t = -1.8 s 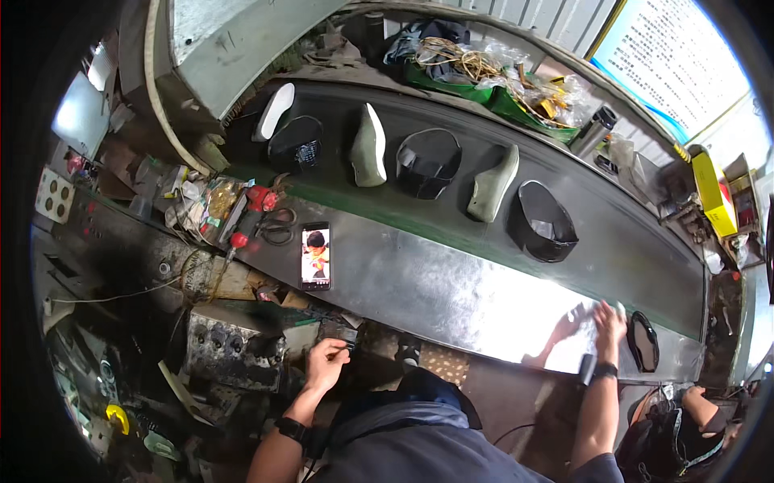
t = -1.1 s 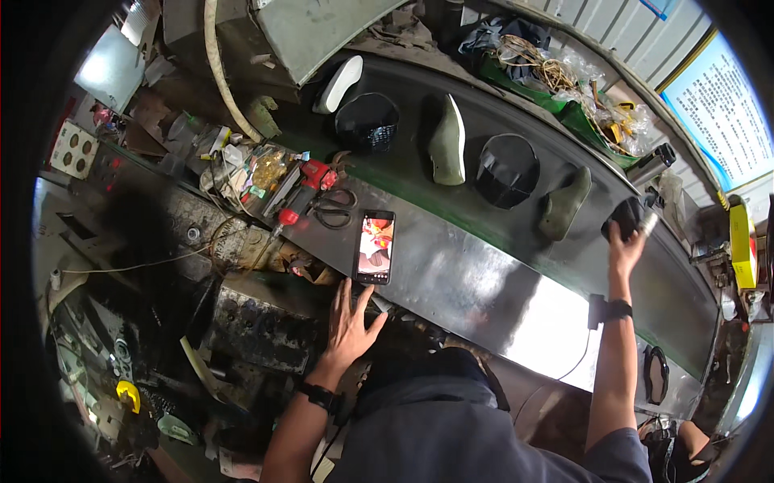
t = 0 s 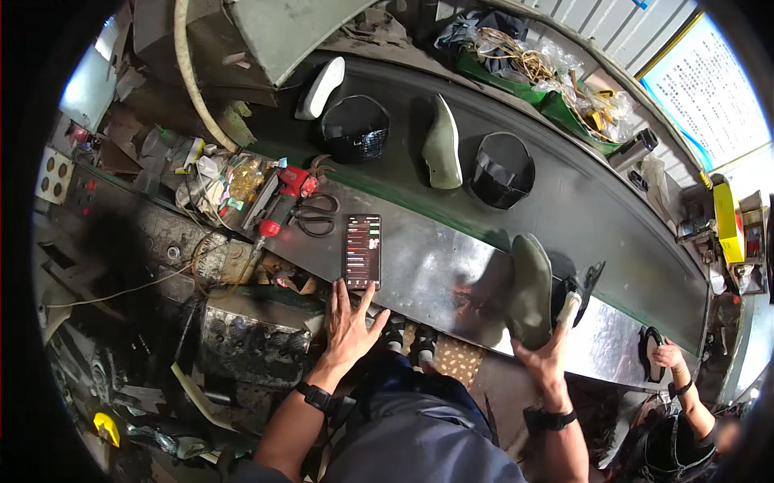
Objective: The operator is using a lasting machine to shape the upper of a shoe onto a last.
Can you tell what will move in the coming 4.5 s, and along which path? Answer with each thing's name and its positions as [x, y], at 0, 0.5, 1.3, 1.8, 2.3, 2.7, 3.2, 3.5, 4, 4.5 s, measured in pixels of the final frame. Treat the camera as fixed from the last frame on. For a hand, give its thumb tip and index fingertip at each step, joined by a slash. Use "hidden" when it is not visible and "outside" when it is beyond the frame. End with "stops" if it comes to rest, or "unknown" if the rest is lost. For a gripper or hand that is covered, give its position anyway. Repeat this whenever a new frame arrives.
black patent shoe upper: [576, 296] [535, 326] [482, 333] [458, 303] [456, 308] [441, 318] [273, 413] [187, 438] [159, 413] [168, 405]
green shoe last: [530, 292] [488, 329] [492, 310] [482, 342] [482, 346] [475, 376] outside outside [180, 462] [187, 455]
left hand: [387, 314]/[372, 282] [487, 333]/[490, 322] [486, 278]/[496, 294] [444, 242]/[436, 242] [468, 264]/[444, 252] [436, 263]/[416, 263] [185, 402]/[186, 396] [142, 448]/[146, 439] [159, 446]/[159, 430] [171, 432]/[175, 421]
right hand: [516, 342]/[571, 301] [527, 374]/[566, 346] [499, 403]/[499, 386] [463, 368]/[506, 334] [465, 374]/[489, 334] [485, 328]/[492, 308] [280, 413]/[282, 400] [197, 432]/[202, 436] [170, 409]/[170, 408] [170, 402]/[173, 404]

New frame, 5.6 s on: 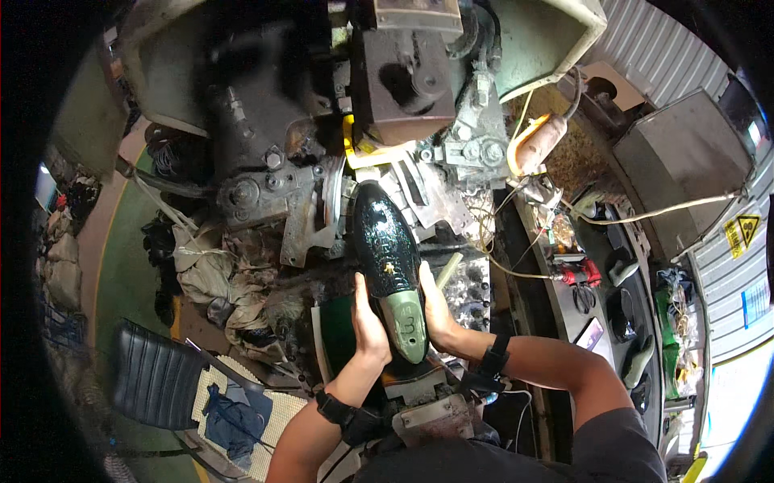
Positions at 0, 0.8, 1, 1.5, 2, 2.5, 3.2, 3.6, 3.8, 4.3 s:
black shoe on green last: hidden hidden hidden hidden hidden [305, 448] [655, 451] [634, 433] [605, 479] outside
left hand: [354, 277]/[387, 264] [293, 338]/[280, 329] [303, 348]/[289, 335] [369, 375]/[366, 356] [384, 384]/[379, 361] [207, 404]/[217, 378] [504, 328]/[507, 320] [583, 381]/[574, 383] [570, 406]/[569, 397] [543, 392]/[546, 383]
right hand: [426, 267]/[398, 267] [481, 294]/[479, 293] [489, 301]/[490, 301] [481, 349]/[481, 349] [519, 327]/[511, 329] [517, 363]/[506, 357] [548, 465]/[608, 408] [594, 447]/[597, 442] outside [629, 433]/[616, 440]

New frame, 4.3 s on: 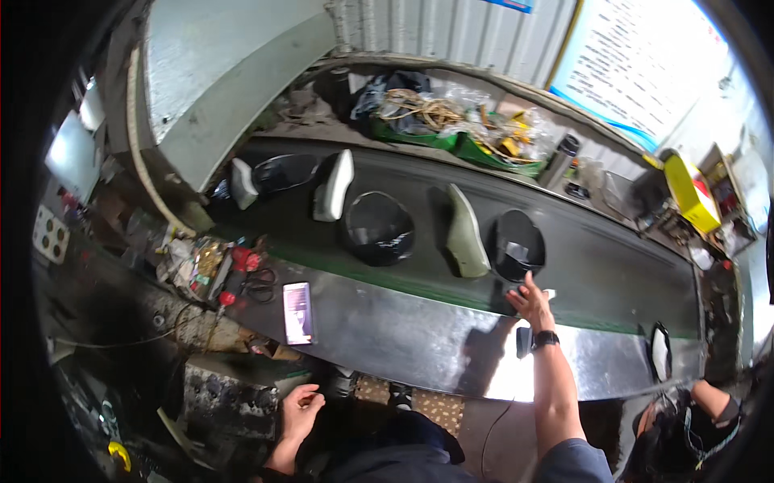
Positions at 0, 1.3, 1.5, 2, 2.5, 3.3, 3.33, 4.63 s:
black patent shoe upper: [516, 246] [464, 362] [499, 359] [495, 384] [490, 369] [481, 341] [482, 342] [396, 357]
green shoe last: [466, 234] [428, 359] [412, 338] [404, 334] [404, 334] [404, 334] [404, 334] [416, 394]
left hand: [317, 402]/[312, 392] [431, 362]/[435, 349] [441, 360]/[411, 333] [278, 244]/[268, 236] [275, 251]/[270, 244] [316, 282]/[326, 286] [349, 297]/[364, 303] [394, 309]/[382, 307]
right hand: [524, 273]/[526, 284] [460, 406]/[491, 373] [527, 411]/[538, 395] [517, 423]/[529, 410] [514, 407]/[524, 395] [511, 387]/[506, 385] [507, 386]/[501, 386] [410, 414]/[435, 378]

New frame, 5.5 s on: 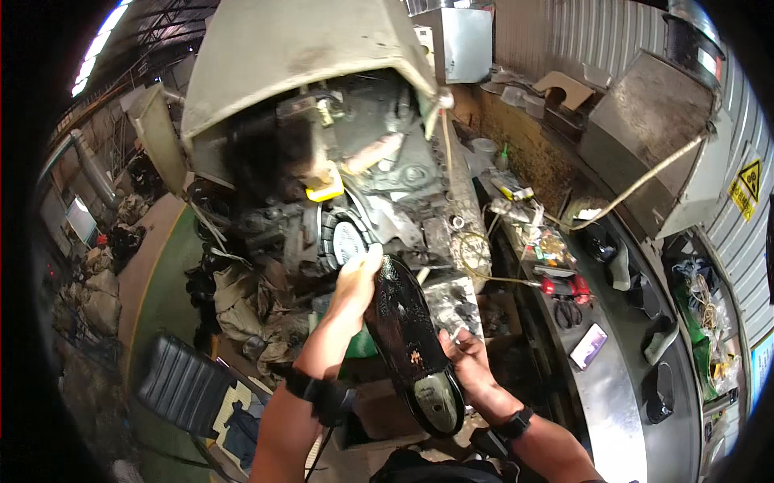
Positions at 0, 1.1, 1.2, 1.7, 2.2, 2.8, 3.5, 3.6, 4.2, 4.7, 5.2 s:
black patent shoe upper: hidden hidden hidden hidden hidden hidden hidden [253, 364] [214, 340] [725, 400] [696, 418]
green shoe last: hidden hidden hidden hidden hidden hidden hidden hidden [206, 359] [721, 407] [691, 422]
black patent shoe upper: [405, 328] [343, 256] [345, 257] [346, 261] [349, 260] [349, 260] [349, 260] [349, 260] [349, 260] [349, 260] hidden
green shoe last: [433, 397] [364, 306] [365, 307] [363, 313] [359, 301] stops
left hand: [379, 248]/[387, 263] [335, 286]/[348, 295] [334, 288]/[348, 294] [333, 294]/[347, 295] [283, 351]/[288, 352] [309, 389]/[305, 380] [333, 427]/[333, 421] [299, 427]/[300, 413] [299, 349]/[325, 291] [588, 377]/[597, 359] [613, 399]/[610, 395]
right hand: [441, 335]/[440, 341] [381, 268]/[383, 266] [384, 270]/[384, 268] [385, 278]/[383, 279] [479, 292]/[475, 298] [489, 362]/[491, 364] [503, 314]/[495, 319] [502, 308]/[494, 314] [484, 387]/[439, 387] [583, 449]/[554, 439] [614, 475]/[598, 468]

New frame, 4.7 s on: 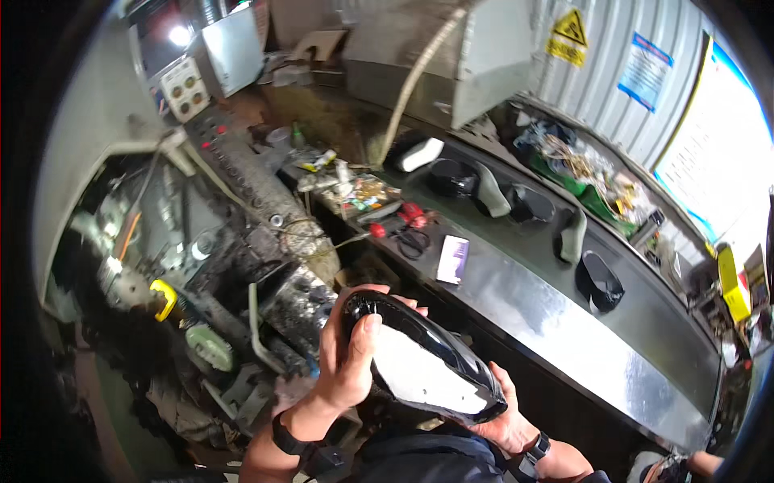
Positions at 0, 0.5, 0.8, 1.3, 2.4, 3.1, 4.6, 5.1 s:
black patent shoe upper: [432, 347] [603, 278] [626, 372] [677, 376] [677, 376] [677, 376] hidden hidden
green shoe last: [417, 369] [598, 286] [626, 372] [677, 376] [677, 376] [677, 376] hidden hidden
black patent shoe upper: [187, 316] hidden hidden hidden [372, 280] [531, 273] [600, 379] [683, 391]
green shoe last: [209, 347] [209, 347] [209, 347] [209, 347] [368, 285] [516, 287] [598, 381] [683, 391]
black patent shoe upper: [600, 280] [600, 280] [600, 280] [600, 280] [600, 280] [600, 280] [600, 280] [623, 308]
left hand: [371, 319]/[389, 290] [503, 298]/[501, 294] [465, 328]/[463, 318] [403, 294]/[395, 275] [325, 313]/[336, 302] [482, 254]/[471, 232] [489, 317]/[495, 299] [440, 311]/[440, 308]
right hand: [494, 363]/[455, 370] [569, 358]/[548, 359] [643, 401]/[633, 399] [552, 341]/[547, 342] [473, 304]/[474, 282] [551, 316]/[546, 317] [629, 392]/[623, 395] [635, 328]/[636, 348]

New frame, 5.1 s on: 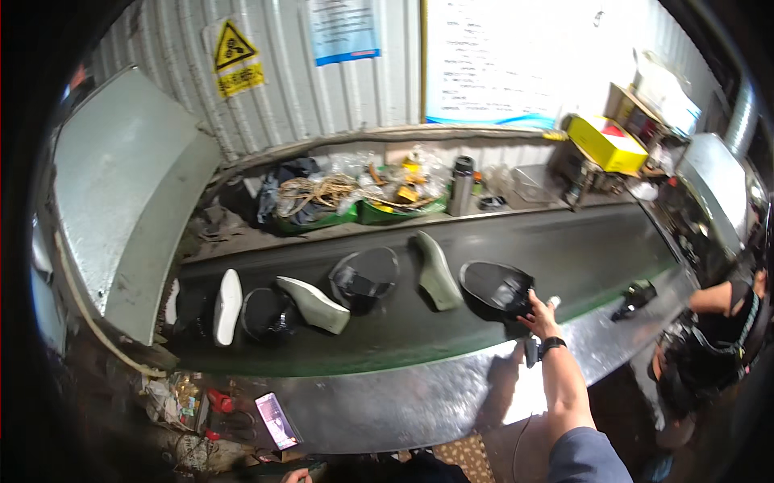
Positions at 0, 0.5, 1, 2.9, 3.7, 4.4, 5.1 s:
black patent shoe upper: [497, 290] [495, 249] [480, 348] [402, 426] outside outside outside
green shoe last: [437, 273] [445, 263] [433, 359] [431, 456] outside outside outside
left hand: [309, 477]/[307, 471] outside/[314, 481] [376, 427]/[378, 415] [387, 391]/[366, 390] outside unknown
right hand: [529, 293]/[547, 300] [444, 298]/[458, 273] [432, 414]/[450, 381] [432, 477]/[430, 442] outside unknown

